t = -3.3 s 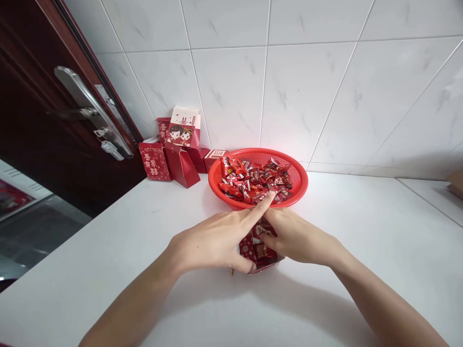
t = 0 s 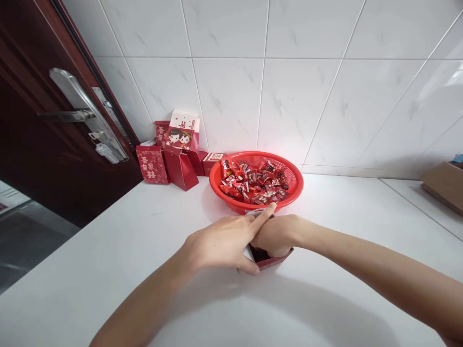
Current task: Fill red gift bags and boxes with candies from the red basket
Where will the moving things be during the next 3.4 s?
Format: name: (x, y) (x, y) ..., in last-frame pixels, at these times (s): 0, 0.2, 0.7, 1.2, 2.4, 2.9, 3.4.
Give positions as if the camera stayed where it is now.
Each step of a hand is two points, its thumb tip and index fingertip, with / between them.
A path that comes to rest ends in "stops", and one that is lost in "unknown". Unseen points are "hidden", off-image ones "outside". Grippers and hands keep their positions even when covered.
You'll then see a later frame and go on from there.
right hand: (268, 253)/(264, 255) (270, 237)/(259, 237) (274, 237)/(263, 242) (287, 237)/(267, 245) (289, 246)/(273, 256) (279, 251)/(274, 259) (277, 235)/(270, 229)

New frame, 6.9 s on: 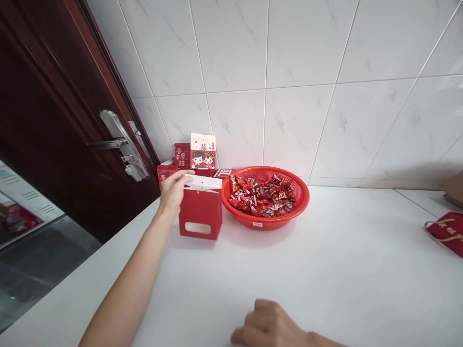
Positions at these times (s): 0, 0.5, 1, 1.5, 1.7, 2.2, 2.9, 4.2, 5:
red gift bag with window: (200, 209) (261, 231) (262, 234) (267, 246) (279, 253) (285, 259) stops
handful of red wrapped candies: hidden hidden hidden hidden hidden hidden (278, 179) (290, 180) (292, 179)
left hand: (193, 175)/(191, 174) (254, 196)/(258, 197) (259, 214)/(262, 205) (253, 227)/(264, 209) (268, 228)/(273, 216) (276, 243)/(284, 230) (260, 185)/(258, 181) (262, 182)/(265, 182) (261, 170)/(264, 167)
right hand: outside (281, 210)/(277, 214) (274, 227)/(281, 232) (295, 234)/(289, 231) (299, 206)/(302, 215) (293, 189)/(281, 180) (274, 171)/(282, 181) (286, 171)/(286, 172) (285, 172)/(288, 174)

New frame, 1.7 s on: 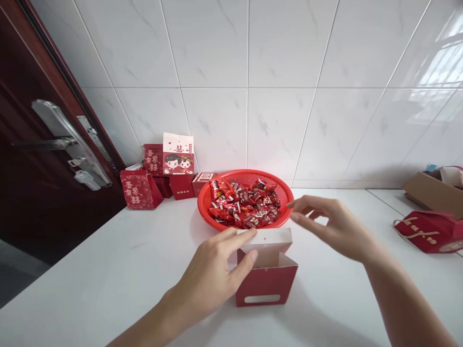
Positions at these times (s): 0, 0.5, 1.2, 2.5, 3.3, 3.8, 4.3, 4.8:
red gift bag with window: (265, 271) (272, 279) stops
handful of red wrapped candies: hidden hidden (263, 186) (276, 186) (277, 185) (271, 188) stops
left hand: (252, 246)/(258, 229) (262, 264)/(271, 247) (244, 194)/(242, 188) (247, 188)/(250, 187) (245, 175)/(249, 171) (256, 176)/(259, 174) (249, 207)/(251, 207) (245, 200)/(251, 199)
right hand: (286, 220)/(289, 228) (279, 194)/(267, 185) (259, 178)/(267, 188) (272, 176)/(272, 177) (270, 178)/(274, 179) (263, 182)/(264, 181) (266, 181)/(267, 180) (265, 181)/(268, 180)

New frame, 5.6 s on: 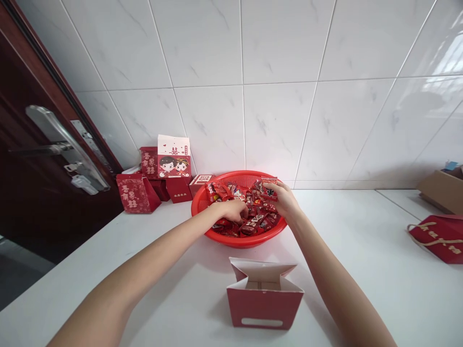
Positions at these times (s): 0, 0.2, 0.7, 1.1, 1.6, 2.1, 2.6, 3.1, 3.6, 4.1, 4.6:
left hand: (239, 223)/(244, 224) (246, 211)/(251, 208) (254, 191)/(249, 184) (253, 188)/(252, 185) (255, 193)/(253, 187) (253, 186)/(250, 186) (254, 188)/(251, 186) (254, 199)/(252, 196) (244, 218)/(250, 218) (250, 192)/(256, 179) (243, 188)/(241, 184)
right hand: (262, 184)/(264, 184) (261, 182)/(263, 183) (256, 185)/(256, 186) (256, 189)/(257, 187) (254, 190)/(254, 188) (255, 186)/(258, 186) (255, 187)/(259, 186) (264, 180)/(271, 184) (266, 178)/(272, 181) (271, 174)/(270, 174) (272, 174)/(267, 170)

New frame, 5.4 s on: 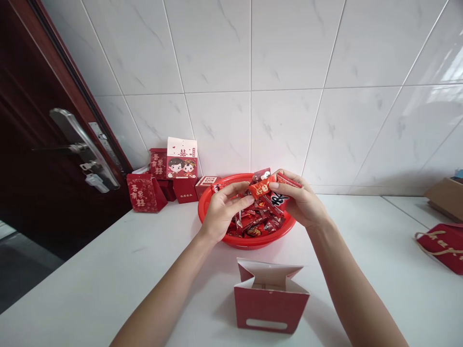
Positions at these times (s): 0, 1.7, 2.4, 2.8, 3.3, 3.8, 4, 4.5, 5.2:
red gift bag with window: (270, 298) (271, 295) (269, 291) (266, 279) (266, 274) (266, 268) (268, 276) (259, 265) (251, 240)
handful of red wrapped candies: (266, 190) (267, 257) (271, 266) (271, 238) (268, 261) (268, 294) (268, 310) (260, 302) (251, 275)
left hand: (256, 197)/(252, 185) (261, 290)/(258, 273) (260, 296)/(266, 257) (260, 272)/(267, 246) (260, 264)/(268, 238) (257, 249)/(270, 232) (259, 241)/(267, 235) (245, 228)/(249, 215) (236, 200)/(234, 184)
right hand: (268, 185)/(275, 187) (267, 268)/(278, 270) (266, 275)/(270, 281) (259, 245)/(271, 250) (252, 252)/(266, 254) (256, 236)/(271, 251) (247, 250)/(276, 255) (265, 232)/(258, 229) (266, 213)/(259, 215)

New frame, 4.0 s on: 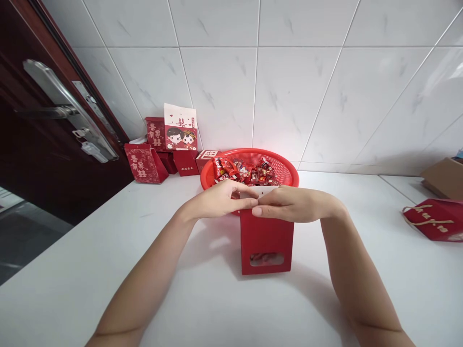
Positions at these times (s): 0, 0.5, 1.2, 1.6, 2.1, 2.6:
red gift bag with window: (266, 236) (259, 225) (252, 204) (257, 201) (253, 207) (252, 205)
handful of red wrapped candies: (266, 258) (261, 250) (253, 230) (257, 226) (252, 226) (251, 224)
left hand: (261, 205)/(267, 202) (247, 193)/(251, 182) (240, 164)/(237, 150) (249, 171)/(245, 151) (244, 168)/(239, 160) (246, 172)/(241, 161)
right hand: (249, 211)/(276, 217) (269, 192)/(261, 192) (270, 177)/(262, 181) (274, 171)/(271, 178) (274, 171)/(262, 158) (269, 165)/(257, 156)

